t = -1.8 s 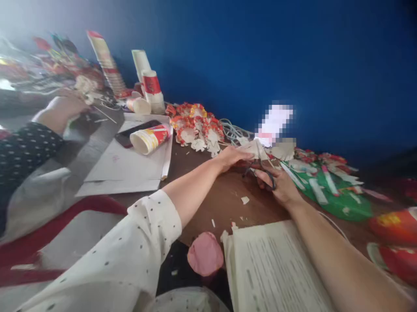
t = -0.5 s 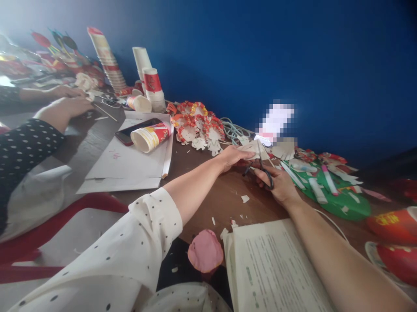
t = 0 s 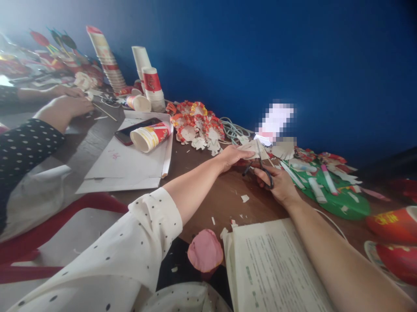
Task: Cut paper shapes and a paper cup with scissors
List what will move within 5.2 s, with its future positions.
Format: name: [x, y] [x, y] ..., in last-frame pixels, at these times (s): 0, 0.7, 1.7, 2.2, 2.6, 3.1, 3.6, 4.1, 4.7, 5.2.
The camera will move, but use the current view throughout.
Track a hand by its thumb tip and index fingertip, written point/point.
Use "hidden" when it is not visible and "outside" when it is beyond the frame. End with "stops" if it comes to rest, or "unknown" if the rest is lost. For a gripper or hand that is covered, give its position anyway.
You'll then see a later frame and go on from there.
white paper cutout: [255, 149] [255, 149] [255, 150] [256, 155] [260, 158] stops
right hand: [254, 169]/[250, 168] [253, 169]/[250, 167] [255, 168]/[250, 168] [257, 167]/[260, 177] [259, 170]/[264, 179] stops

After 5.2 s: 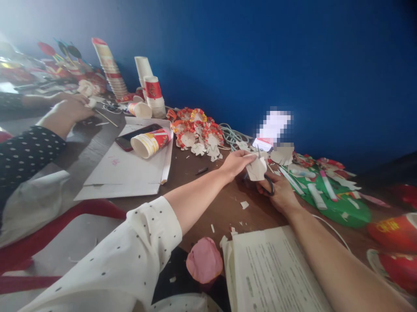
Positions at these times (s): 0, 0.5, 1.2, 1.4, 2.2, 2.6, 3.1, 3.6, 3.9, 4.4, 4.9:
white paper cutout: [257, 166] [259, 167] [263, 166] [263, 167] [263, 168] [263, 167] [262, 167] [258, 166] [250, 159] [252, 154] [253, 155]
right hand: [254, 176]/[261, 188] [256, 175]/[262, 188] [255, 176]/[261, 186] [256, 177]/[262, 186] [257, 178]/[262, 186] [256, 176]/[263, 185] [254, 176]/[261, 185] [255, 175]/[260, 186] [255, 172]/[254, 171] stops

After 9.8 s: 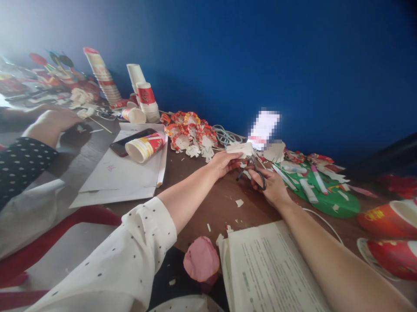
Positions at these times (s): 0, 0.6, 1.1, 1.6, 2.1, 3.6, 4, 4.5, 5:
left hand: [243, 154]/[240, 152] [241, 152]/[237, 150] [242, 149]/[235, 151] [248, 156]/[243, 156] [249, 156]/[243, 156] [250, 156]/[244, 156] [252, 156]/[245, 156] stops

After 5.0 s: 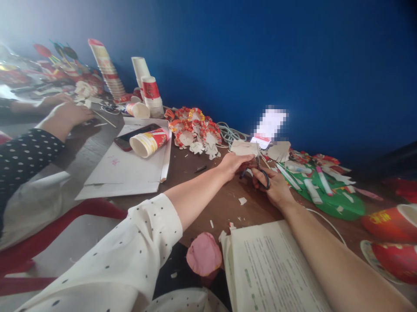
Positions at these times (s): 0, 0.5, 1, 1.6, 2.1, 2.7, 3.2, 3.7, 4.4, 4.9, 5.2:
black-handled scissors: [257, 169] [257, 169] [257, 169] [258, 170] [258, 169] [258, 169] [258, 169] [258, 169] [256, 171] [252, 176] [255, 185]
white paper cutout: [246, 148] [246, 148] [245, 148] [247, 148] [248, 148] [248, 148] [247, 148] [248, 147] [248, 148] [234, 141] [236, 141]
left hand: [259, 154]/[251, 155] [259, 155]/[252, 156] [257, 155]/[252, 154] [258, 154]/[253, 154] [258, 156]/[254, 154] [259, 157]/[255, 154] [258, 158]/[254, 155] [257, 158]/[253, 155] [256, 157]/[252, 156] [242, 146]/[238, 150] [244, 148]/[239, 153]
right hand: [253, 167]/[249, 173] [253, 168]/[250, 175] [252, 169]/[248, 173] [255, 169]/[249, 171] [254, 169]/[250, 174] [253, 169]/[252, 177] [253, 169]/[257, 183] [253, 169]/[257, 182] [250, 171]/[247, 175] [263, 189]/[262, 182] [272, 177]/[264, 172]

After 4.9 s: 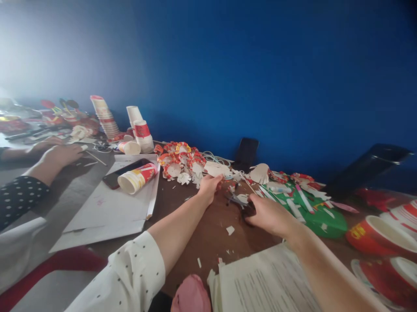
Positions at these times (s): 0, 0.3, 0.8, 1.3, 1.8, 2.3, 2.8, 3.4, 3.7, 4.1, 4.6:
black-handled scissors: [238, 202] [242, 211] [242, 211] [242, 211] [241, 207] [240, 214] [251, 210] [235, 193] [236, 194] [238, 192] [237, 196]
right hand: [249, 215]/[248, 207] [254, 202]/[247, 197] [249, 162]/[246, 165] [251, 160]/[248, 160] [254, 217]/[249, 210] [252, 229]/[250, 222] [254, 220]/[248, 210] [229, 191]/[229, 193] [230, 195]/[231, 196] [235, 194]/[235, 196] [233, 197]/[232, 199]

